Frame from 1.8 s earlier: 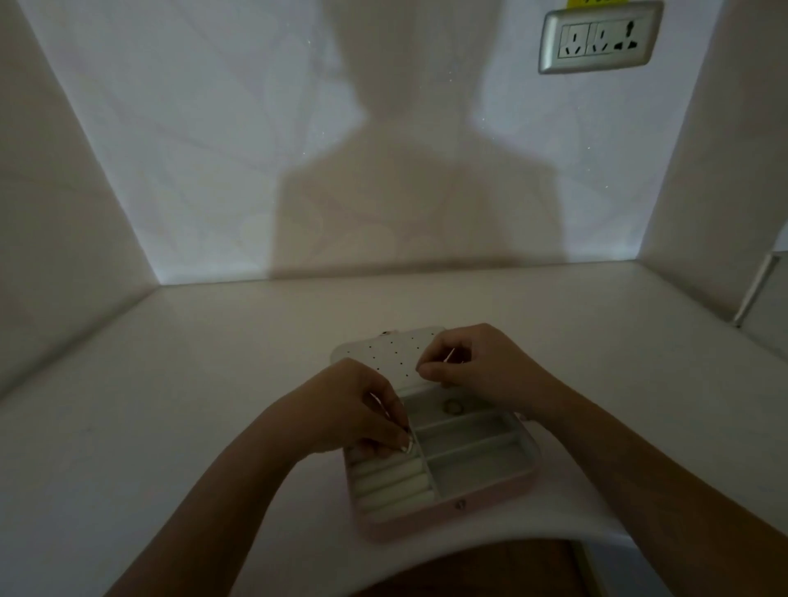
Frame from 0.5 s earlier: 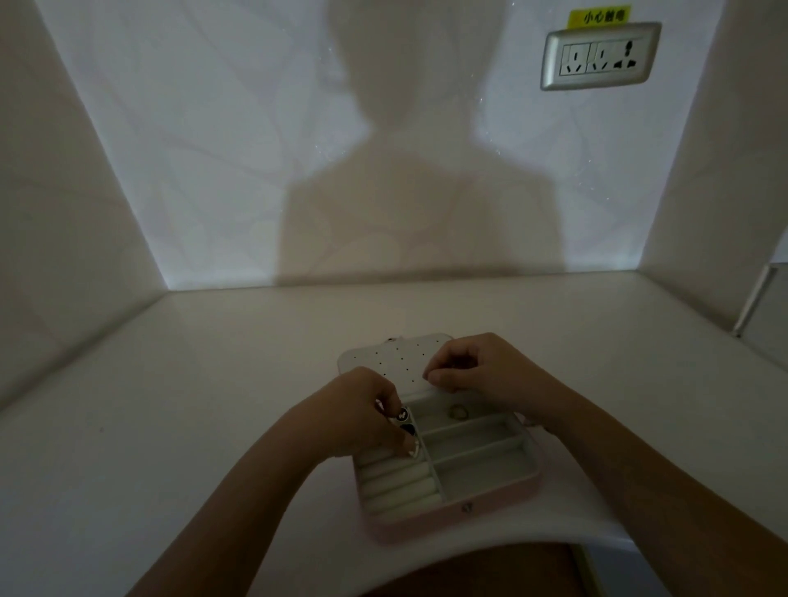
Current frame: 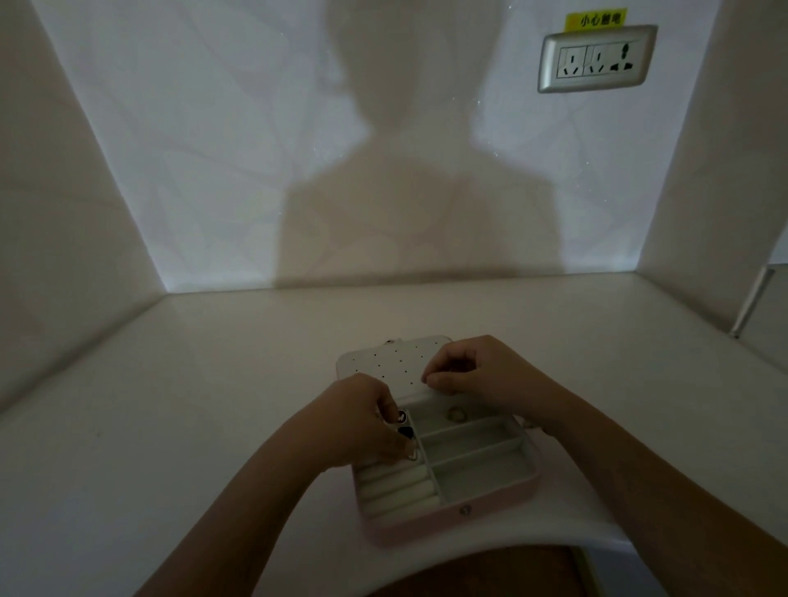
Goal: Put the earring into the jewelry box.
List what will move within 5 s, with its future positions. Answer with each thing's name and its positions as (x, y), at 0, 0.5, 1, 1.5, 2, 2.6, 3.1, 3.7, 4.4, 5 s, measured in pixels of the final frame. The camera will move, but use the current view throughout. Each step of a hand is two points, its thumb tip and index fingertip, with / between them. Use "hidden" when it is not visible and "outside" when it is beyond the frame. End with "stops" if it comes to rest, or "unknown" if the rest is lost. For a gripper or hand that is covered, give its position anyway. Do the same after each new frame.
round black and white earring: hidden hidden (584, 416) (588, 411) (585, 409) (602, 379) (493, 365) (383, 425) stops
left hand: (418, 447)/(400, 423) (431, 415)/(410, 414) (489, 411)/(495, 401) (530, 401)/(528, 363) (535, 402)/(539, 388) (592, 375)/(586, 385) (490, 353)/(493, 362) (382, 415)/(391, 420) (391, 413)/(379, 402) (394, 411)/(378, 406)
right hand: (427, 378)/(422, 379) (453, 362)/(444, 365) (560, 433)/(554, 400) (591, 412)/(578, 407) (584, 409)/(568, 400) (607, 380)/(605, 381) (514, 389)/(506, 383) (484, 402)/(463, 390) (478, 402)/(468, 395) (481, 401)/(472, 398)

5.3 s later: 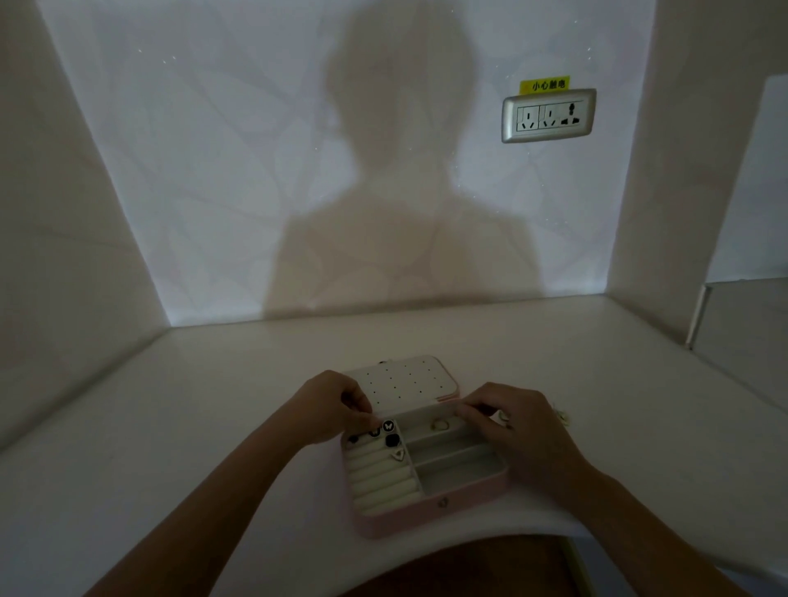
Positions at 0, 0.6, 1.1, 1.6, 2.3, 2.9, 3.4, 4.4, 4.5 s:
black flower earring: hidden hidden hidden (526, 417) (503, 373) (411, 396) (373, 441) stops
left hand: (381, 422)/(367, 418) (458, 380)/(460, 381) (499, 404)/(504, 392) (499, 411)/(501, 402) (487, 372)/(494, 365) (406, 394)/(413, 390) (375, 433)/(379, 432) (378, 438)/(368, 429) (377, 438)/(366, 430)
right hand: (458, 408)/(449, 406) (508, 407)/(497, 394) (534, 422)/(519, 403) (526, 429)/(518, 416) (504, 374)/(502, 373) (431, 396)/(429, 390) (430, 408)/(431, 405) stops

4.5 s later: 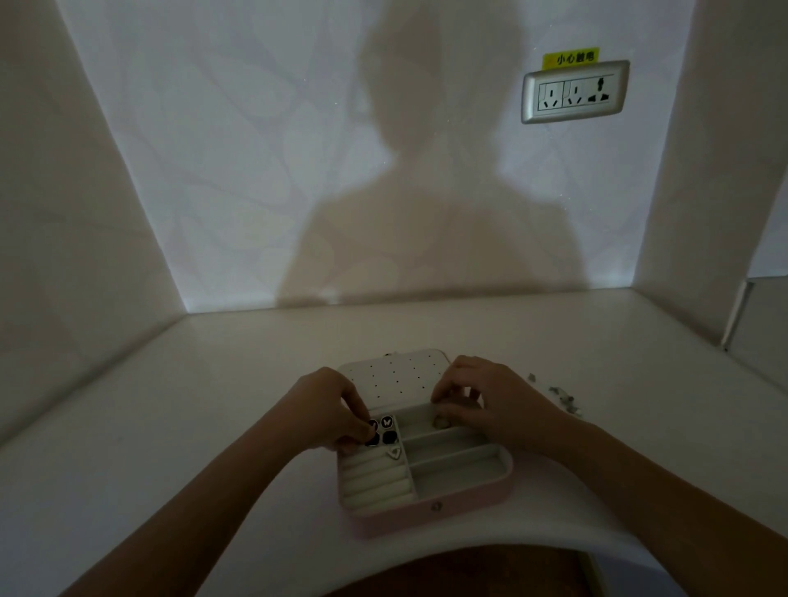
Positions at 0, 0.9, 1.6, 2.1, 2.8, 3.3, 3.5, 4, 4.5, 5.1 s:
pearl drop earring: hidden hidden (579, 418) (575, 420) (566, 418) (497, 356) (464, 361) (432, 408) (452, 408) (440, 413)
left hand: (375, 434)/(364, 425) (390, 410)/(361, 417) (530, 404)/(530, 388) (547, 410)/(542, 402) (514, 403)/(535, 400) (499, 349)/(499, 354) (464, 358)/(464, 365) (427, 401)/(427, 406) (445, 399)/(444, 397) (436, 405)/(442, 409)
right hand: (432, 408)/(431, 401) (449, 398)/(444, 393) (580, 438)/(587, 414) (580, 434)/(581, 413) (568, 427)/(564, 416) (496, 360)/(502, 351) (464, 364)/(461, 352) (437, 400)/(432, 392) (447, 394)/(443, 403) (442, 416)/(438, 400)

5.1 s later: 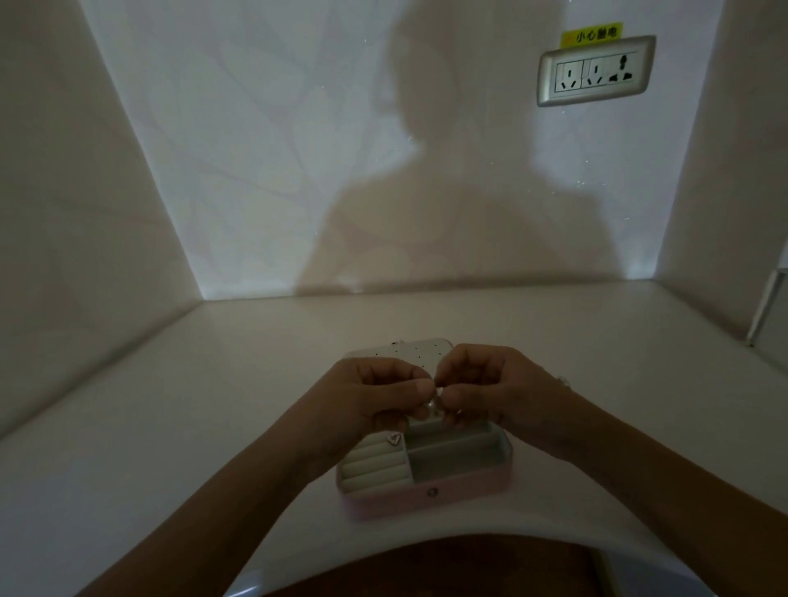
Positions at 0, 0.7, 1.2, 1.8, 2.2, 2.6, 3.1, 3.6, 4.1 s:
pearl drop earring: (436, 400) (394, 472) (398, 453) stops
pearl drop earring: hidden hidden hidden hidden hidden hidden (537, 392) (537, 361) (517, 317)
left hand: (431, 392)/(438, 396) (391, 453)/(392, 457) (396, 440)/(392, 443) (400, 436)/(381, 443) (433, 372)/(422, 374) (496, 376)/(504, 366) (503, 393)/(509, 379) (507, 378)/(511, 366) (517, 327)/(520, 313)
right hand: (438, 403)/(435, 387) (444, 380)/(444, 387) (444, 385)/(444, 391) (443, 387)/(443, 393) (509, 343)/(500, 341) (593, 387)/(556, 372) (541, 396)/(530, 373) (534, 362)/(531, 342) (518, 322)/(515, 314)

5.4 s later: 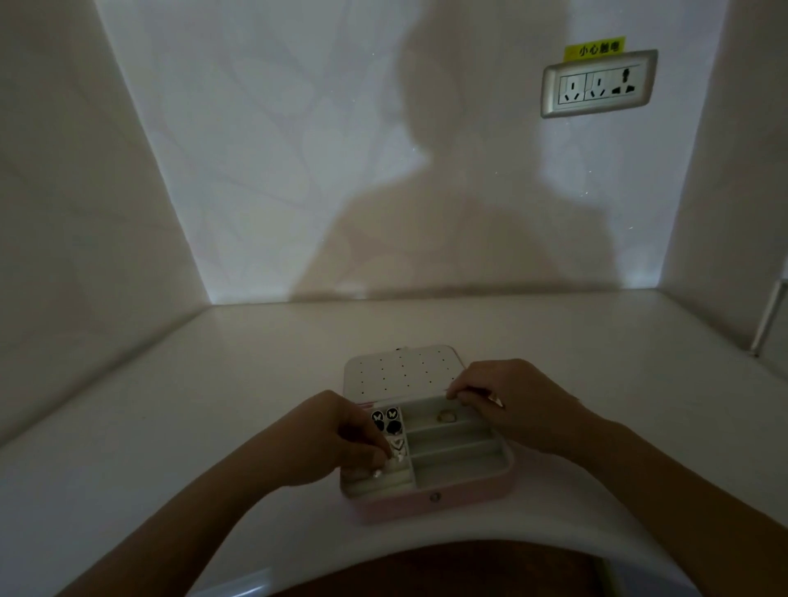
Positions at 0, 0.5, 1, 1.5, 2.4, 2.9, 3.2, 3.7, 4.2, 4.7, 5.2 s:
white heart earring: (492, 396) (492, 396) (492, 396) (492, 396) (492, 396) (494, 394) (507, 357) (476, 352) (472, 354) (442, 389) (381, 443)
left hand: (386, 454)/(393, 453) (393, 449)/(392, 451) (390, 444)/(385, 443) (389, 407)/(385, 412) (498, 397)/(502, 382) (499, 390)/(504, 386) (506, 353)/(512, 345) (469, 348)/(471, 338) (464, 350)/(475, 343) (438, 392)/(445, 385) (378, 440)/(389, 438)
right hand: (458, 392)/(444, 395) (457, 396)/(444, 398) (458, 398)/(445, 401) (461, 389)/(446, 388) (525, 423)/(515, 416) (536, 412)/(525, 401) (509, 367)/(511, 366) (487, 353)/(474, 365) (470, 365)/(476, 377) (439, 401)/(442, 400) (454, 384)/(455, 387)

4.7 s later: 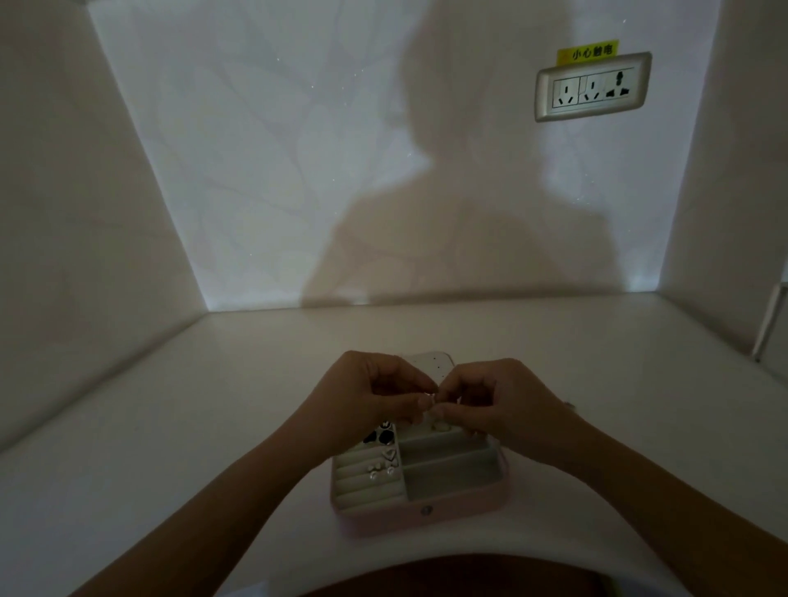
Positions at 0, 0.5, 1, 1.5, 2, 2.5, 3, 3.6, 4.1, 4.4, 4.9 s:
white heart earring: (432, 399) (372, 455) stops
left hand: (429, 402)/(436, 395) (369, 451)/(381, 449) (375, 449)/(380, 451) (373, 451)/(388, 452) (376, 446)/(365, 442) (371, 438)/(380, 432) (374, 433)/(368, 429) (375, 432)/(367, 430) (378, 422)/(379, 418) (443, 382)/(443, 376) (515, 409)/(520, 393)
right hand: (430, 411)/(432, 410) (448, 393)/(449, 396) (453, 397)/(450, 399) (456, 397)/(452, 399) (455, 395)/(449, 397) (456, 397)/(450, 398) (456, 397)/(452, 400) (455, 397)/(452, 401) (468, 385)/(462, 388) (542, 433)/(534, 379) (556, 420)/(554, 412)

